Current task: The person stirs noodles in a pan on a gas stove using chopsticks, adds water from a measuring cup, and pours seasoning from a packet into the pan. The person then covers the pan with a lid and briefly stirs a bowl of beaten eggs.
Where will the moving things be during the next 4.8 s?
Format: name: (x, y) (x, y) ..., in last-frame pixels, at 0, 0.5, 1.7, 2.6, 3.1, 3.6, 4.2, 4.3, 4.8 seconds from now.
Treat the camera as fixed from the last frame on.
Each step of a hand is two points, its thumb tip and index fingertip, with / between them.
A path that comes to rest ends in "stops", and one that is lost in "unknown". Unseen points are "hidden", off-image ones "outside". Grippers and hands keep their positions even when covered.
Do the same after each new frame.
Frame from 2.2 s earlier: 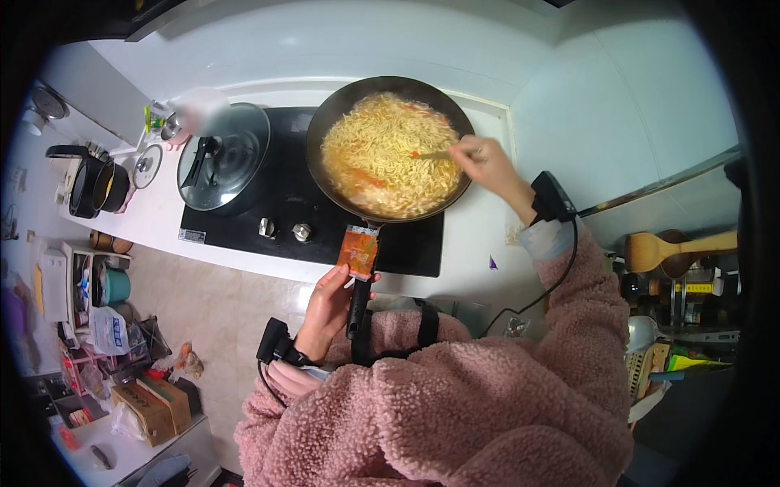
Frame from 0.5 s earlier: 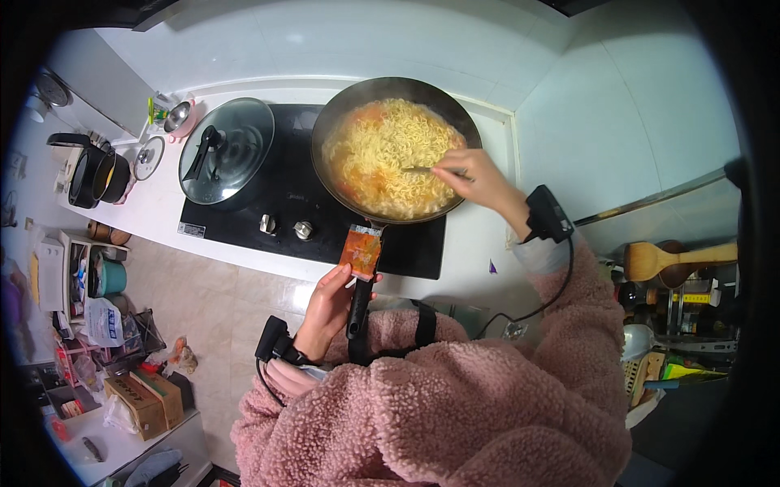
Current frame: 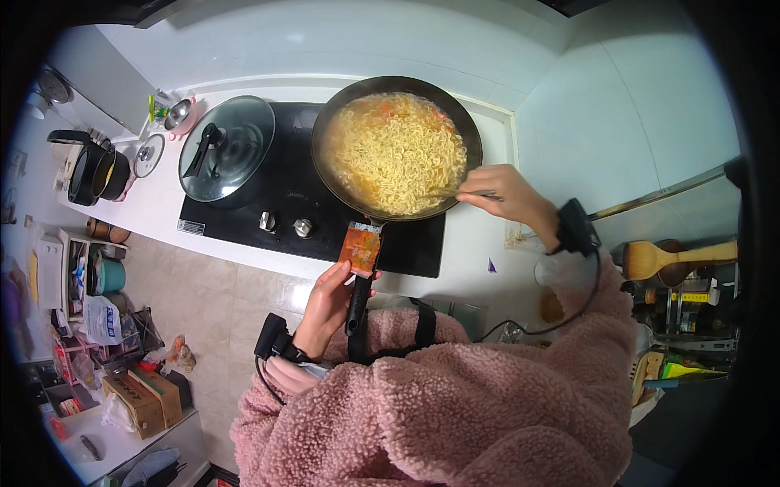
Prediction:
pair of metal chopsticks: (463, 194) (403, 108) (449, 193) (574, 400) (571, 344) (506, 231) (429, 139) (427, 135) (429, 161)
orange seasoning packet: (361, 248) (362, 251) (332, 233) (498, 313) (503, 319) hidden hidden hidden hidden
left hand: (344, 260)/(363, 265) (345, 262)/(364, 261) (313, 249)/(329, 232) (497, 317)/(494, 327) (503, 322)/(502, 324) (459, 361)/(467, 354) (241, 225)/(250, 225) (222, 211)/(232, 222) (206, 158)/(191, 150)
right hand: (461, 196)/(463, 190) (407, 117)/(406, 112) (444, 189)/(442, 193) (576, 428)/(570, 420) (584, 387)/(575, 375) (525, 241)/(516, 238) (431, 141)/(437, 139) (429, 132)/(437, 130) (432, 155)/(433, 159)

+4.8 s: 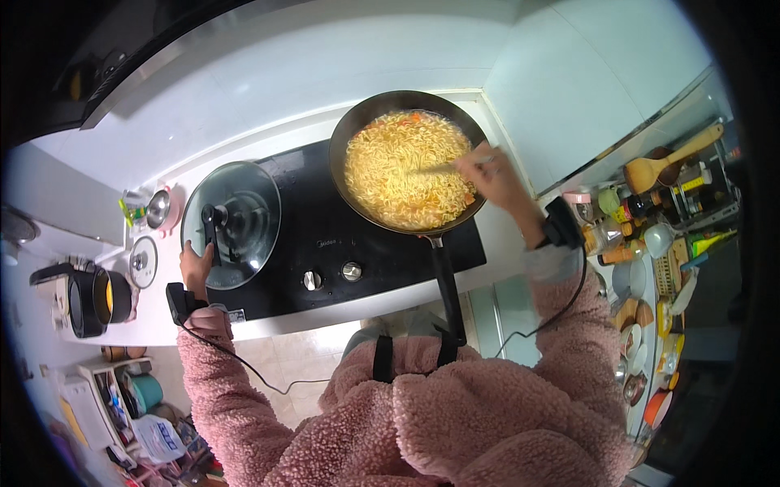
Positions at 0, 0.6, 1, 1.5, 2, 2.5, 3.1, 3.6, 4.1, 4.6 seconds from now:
pair of metal chopsticks: (453, 166) (499, 153) (502, 180) (455, 161) (523, 172) (605, 243) (616, 266) (617, 310) (584, 292) (596, 301)
glass pan lid with black handle: (230, 225) (232, 223) (214, 222) (262, 202) (380, 166) (422, 163) (425, 162) (436, 160) stops
left hand: (208, 243)/(188, 241) (220, 229)/(211, 236) (191, 235)/(186, 237) (212, 221)/(205, 219) (330, 162)/(308, 158) (389, 149)/(369, 145) (389, 148)/(370, 148) (346, 153)/(328, 121) (332, 293)/(313, 259) (497, 352)/(494, 323)
right hand: (455, 159)/(456, 162) (492, 155)/(491, 155) (502, 181)/(501, 183) (448, 156)/(448, 152) (517, 173)/(515, 176) (614, 253)/(609, 251) (625, 286)/(619, 282) (602, 318)/(609, 311) (560, 300)/(571, 289) (579, 370)/(579, 367)

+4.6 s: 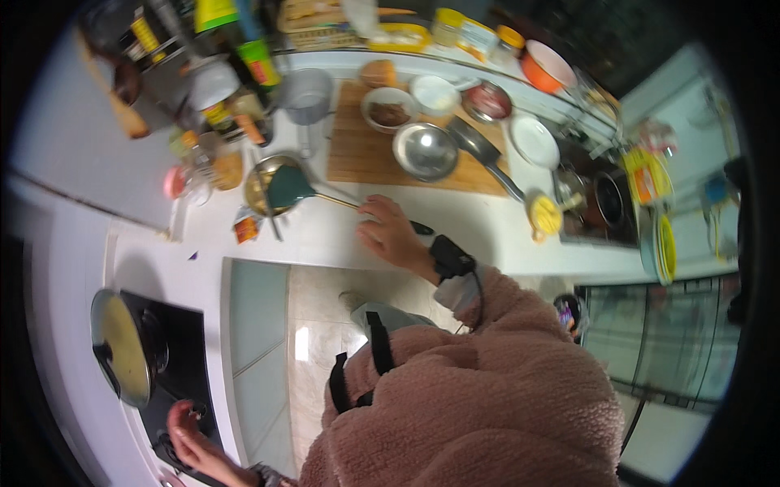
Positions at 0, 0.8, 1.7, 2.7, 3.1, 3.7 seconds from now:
clear plastic bowl of yellow egg mixture: (545, 215) (545, 215) (557, 218) (592, 207) (588, 209) (587, 212)
pale plastic spoon: (565, 205) (565, 205) (579, 205) (628, 202) (612, 219) (621, 214)
left hand: (174, 439)/(178, 410) (523, 260)/(522, 256) (551, 241)/(548, 237) (585, 232)/(584, 233) (583, 234)/(580, 235) (582, 242)/(580, 239)
right hand: (366, 231)/(364, 229) (590, 261)/(590, 256) (586, 205)/(581, 198) (626, 209)/(631, 202) (614, 227)/(618, 218) (622, 219)/(627, 212)

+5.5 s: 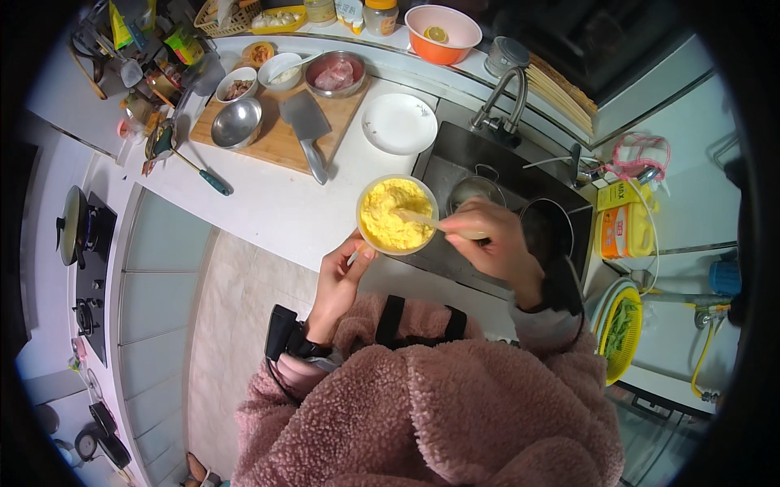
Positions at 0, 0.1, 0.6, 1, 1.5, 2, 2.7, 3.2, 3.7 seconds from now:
clear plastic bowl of yellow egg mixture: (397, 214) (397, 213) (394, 215) (390, 211) (381, 205) (366, 209) (339, 211) (344, 197) (344, 197)
pale plastic spoon: (429, 222) (433, 239) (439, 215) (434, 211) (414, 222) (376, 221) (370, 206) stops
left hand: (371, 251)/(377, 253) (371, 251)/(378, 254) (368, 253)/(374, 256) (370, 248)/(376, 248) (360, 243)/(368, 248) (345, 248)/(353, 247) (325, 239)/(330, 240) (325, 236)/(325, 235) (467, 201)/(473, 206)
right hand: (445, 245)/(443, 232) (444, 250)/(440, 239) (452, 227)/(446, 218) (441, 224)/(444, 216) (416, 234)/(415, 224) (387, 232)/(385, 220) (429, 246)/(441, 224) (499, 255)/(501, 248) (487, 225)/(481, 224)

